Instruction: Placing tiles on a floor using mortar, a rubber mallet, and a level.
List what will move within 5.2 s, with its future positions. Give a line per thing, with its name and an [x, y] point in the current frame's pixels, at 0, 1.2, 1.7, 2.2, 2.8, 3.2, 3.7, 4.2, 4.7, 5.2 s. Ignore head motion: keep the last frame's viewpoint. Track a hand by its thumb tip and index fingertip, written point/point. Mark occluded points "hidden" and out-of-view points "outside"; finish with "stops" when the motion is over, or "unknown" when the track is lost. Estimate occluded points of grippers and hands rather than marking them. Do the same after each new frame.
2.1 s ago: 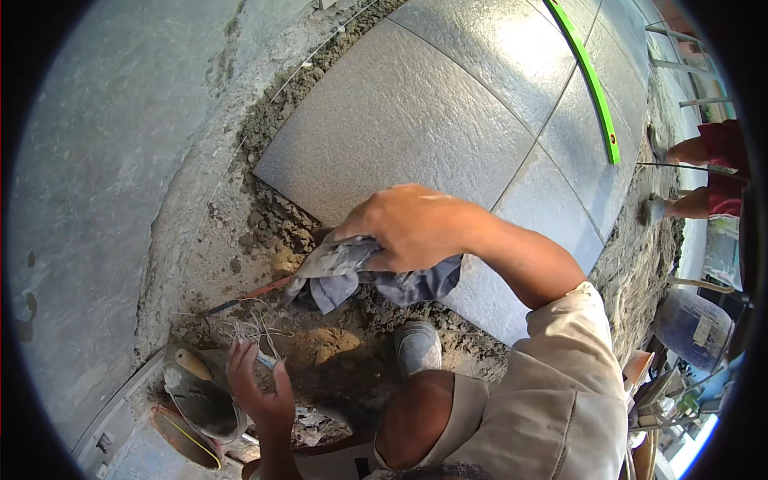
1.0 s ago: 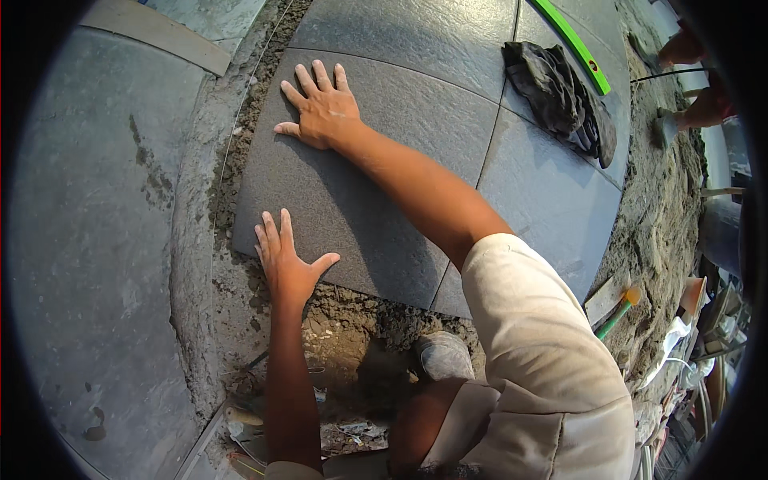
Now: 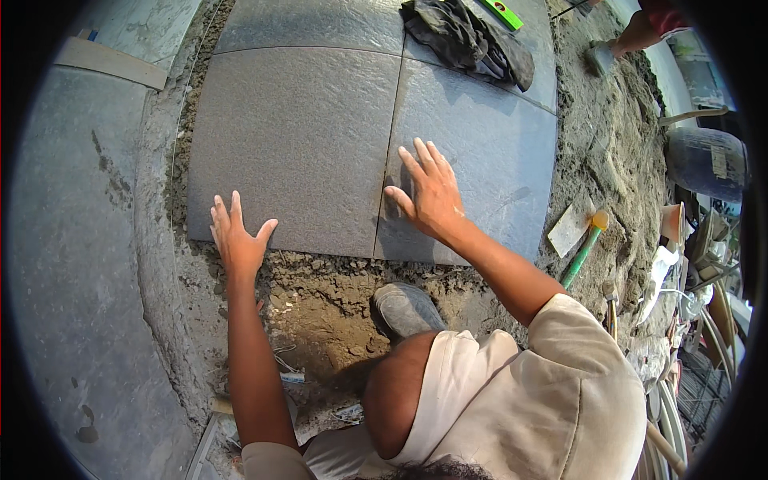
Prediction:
green spirit level: [500, 11] outside outside [269, 168] [295, 144] [297, 132] [293, 143] [290, 148] [291, 157] [290, 156]
right hand: [390, 191]/[403, 151] [496, 2]/outside [495, 31]/[521, 30] [384, 212]/[389, 186] [388, 190]/[377, 158] [396, 185]/[389, 154] [390, 193]/[385, 162] [386, 199]/[375, 168] [389, 205]/[380, 177] [386, 208]/[383, 176]

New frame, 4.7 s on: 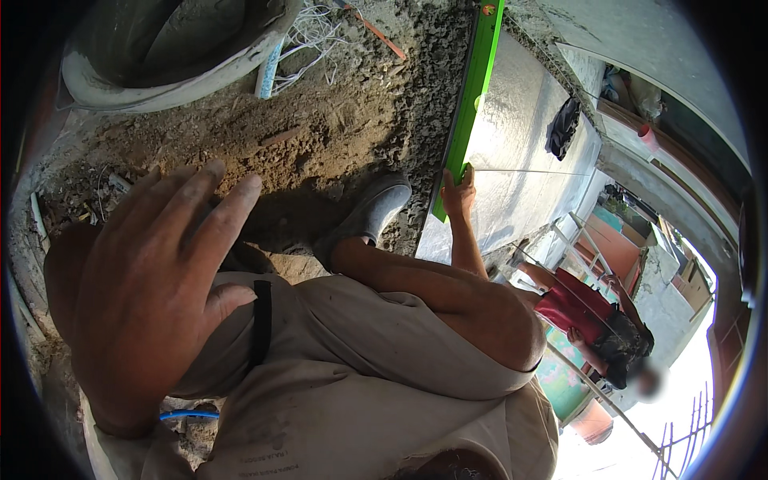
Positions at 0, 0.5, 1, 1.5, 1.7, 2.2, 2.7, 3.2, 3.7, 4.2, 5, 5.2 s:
green spirit level: [473, 98] [476, 99] [464, 97] [500, 168] [501, 194] [485, 200] [490, 210] [504, 213] stops
left hand: [258, 298]/[245, 172] [245, 293]/[246, 171] [233, 280]/[240, 171] [227, 261]/[235, 153] [210, 207]/[198, 171] [203, 85]/[208, 49] [238, 96]/[233, 86] [242, 103]/[232, 95] [282, 105]/[282, 99] [457, 72]/[470, 44] [445, 29]/[427, 17] [463, 28]/[454, 10]
right hand: [446, 171]/[462, 163] [447, 170]/[462, 165] [442, 172]/[462, 165] [466, 202]/[476, 203] [470, 212]/[477, 218] [465, 218]/[466, 225] [465, 226]/[466, 232] [469, 209]/[482, 220] [464, 230]/[472, 238] [496, 154]/[509, 162] unknown

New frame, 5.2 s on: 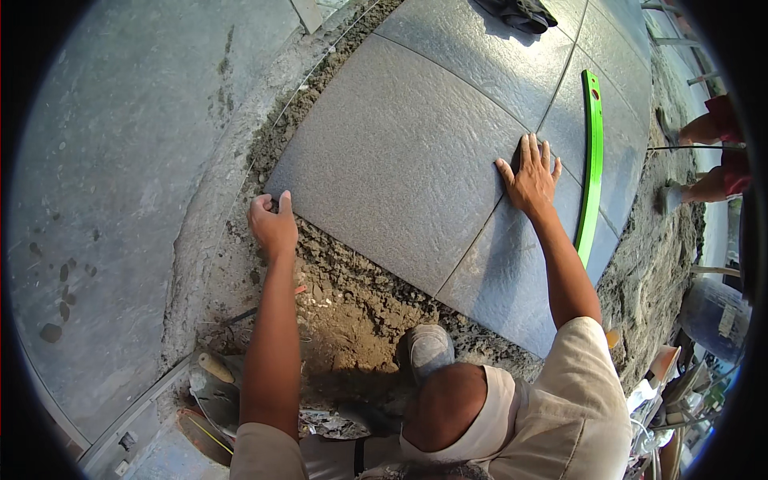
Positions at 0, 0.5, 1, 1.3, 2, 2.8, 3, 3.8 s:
left hand: [291, 191]/[272, 194] [378, 184]/[345, 119] [408, 105]/[382, 54] [421, 100]/[392, 46] [432, 111]/[408, 54] [400, 325]/[395, 319] [394, 297]/[392, 297] [427, 302]/[425, 290]

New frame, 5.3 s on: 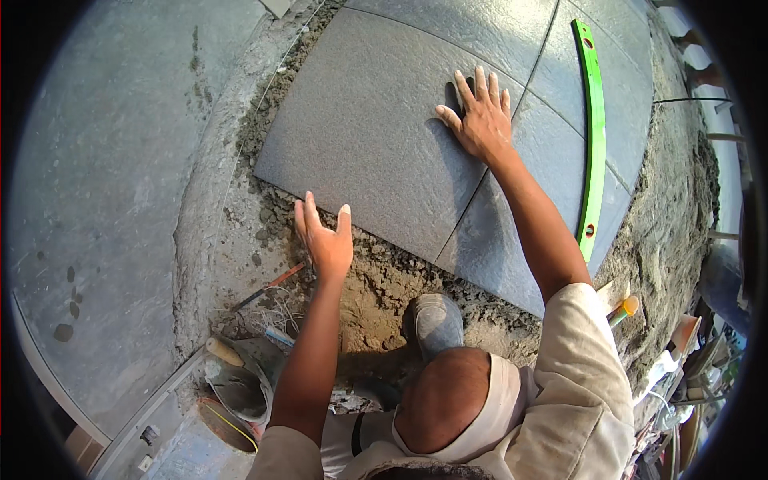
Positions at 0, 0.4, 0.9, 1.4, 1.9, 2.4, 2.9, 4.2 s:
grey floor tile with terracotta back: [378, 132] [378, 132] [378, 132] [378, 132] [378, 132] [378, 132] [388, 134] [175, 165]
left hand: [348, 210]/[312, 195] [298, 176]/[266, 177] [255, 164]/[252, 177] [261, 173]/[263, 183] [297, 193]/[296, 200] [328, 205]/[328, 209] [322, 201]/[323, 208] [262, 337]/[243, 298]
right hand: [442, 110]/[464, 74] [437, 107]/[459, 72] [509, 90]/[528, 86] [515, 94]/[531, 90] [513, 94]/[532, 88] [513, 95]/[532, 87] [511, 94]/[529, 86] [363, 276]/[386, 224]

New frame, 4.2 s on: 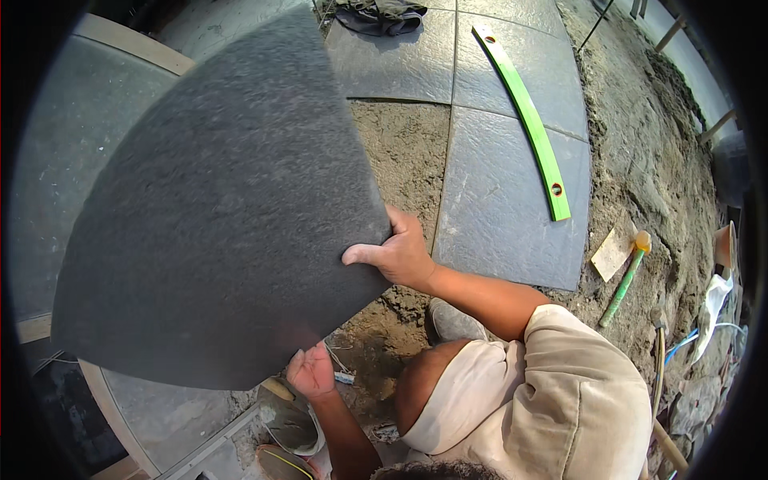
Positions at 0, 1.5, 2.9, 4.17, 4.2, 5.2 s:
grey floor tile with terracotta back: [222, 228] outside [318, 469] stops
wooden-handled trowel: [283, 395] [283, 395] [283, 395] [293, 358] [292, 360] [277, 338]
grey mortar bucket: [292, 418] [292, 418] [292, 418] [296, 409] [296, 410] [293, 392]
left hand: [301, 354]/[283, 326] outside outside outside stops
right hand: [344, 257]/[356, 228] outside [261, 423]/[248, 416] [315, 381]/[318, 370] [312, 382]/[315, 372] [299, 361]/[294, 345]

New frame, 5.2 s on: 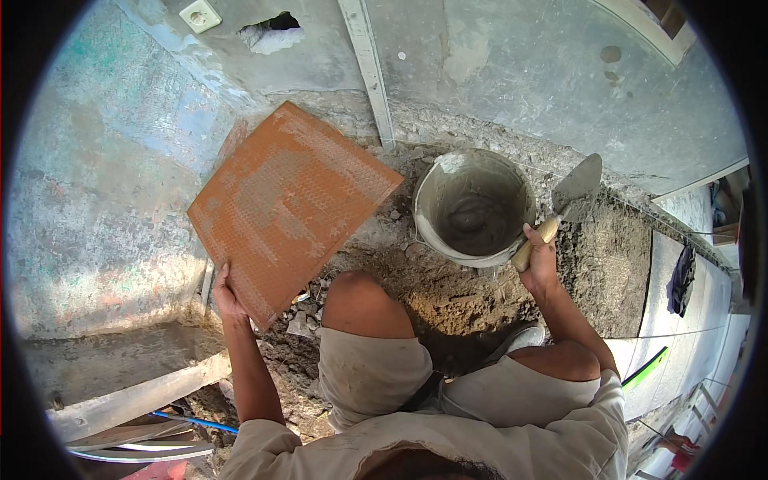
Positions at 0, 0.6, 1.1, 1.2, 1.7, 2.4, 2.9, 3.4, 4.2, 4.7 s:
grey floor tile with terracotta back: [288, 206] [305, 202] [311, 204] [310, 201] [314, 195] [317, 188] stops
wooden-handled trowel: [560, 214] [563, 212] [565, 212] [564, 211] [562, 213] [569, 214] [585, 234] [600, 270] [541, 249] [546, 234]
grey mortar bucket: [474, 208] [476, 207] [477, 209] [476, 208] [476, 208] [482, 208] [505, 224] [518, 230] [514, 198] [513, 202]
left hand: [229, 265]/[237, 251] [252, 261]/[259, 249] [272, 269]/[277, 256] [276, 263]/[281, 251] [277, 262]/[288, 247] [469, 290]/[447, 267] [465, 224]/[456, 218] [488, 232]/[491, 208] [485, 214]/[494, 180] [484, 218]/[491, 193]
right hand: [526, 227]/[532, 219] [528, 227]/[532, 218] [531, 230]/[536, 220] [530, 229]/[535, 219] [528, 229]/[537, 220] [533, 231]/[539, 219] [552, 250]/[557, 241] [604, 307]/[609, 289] [559, 271]/[551, 267] [562, 272]/[558, 238]

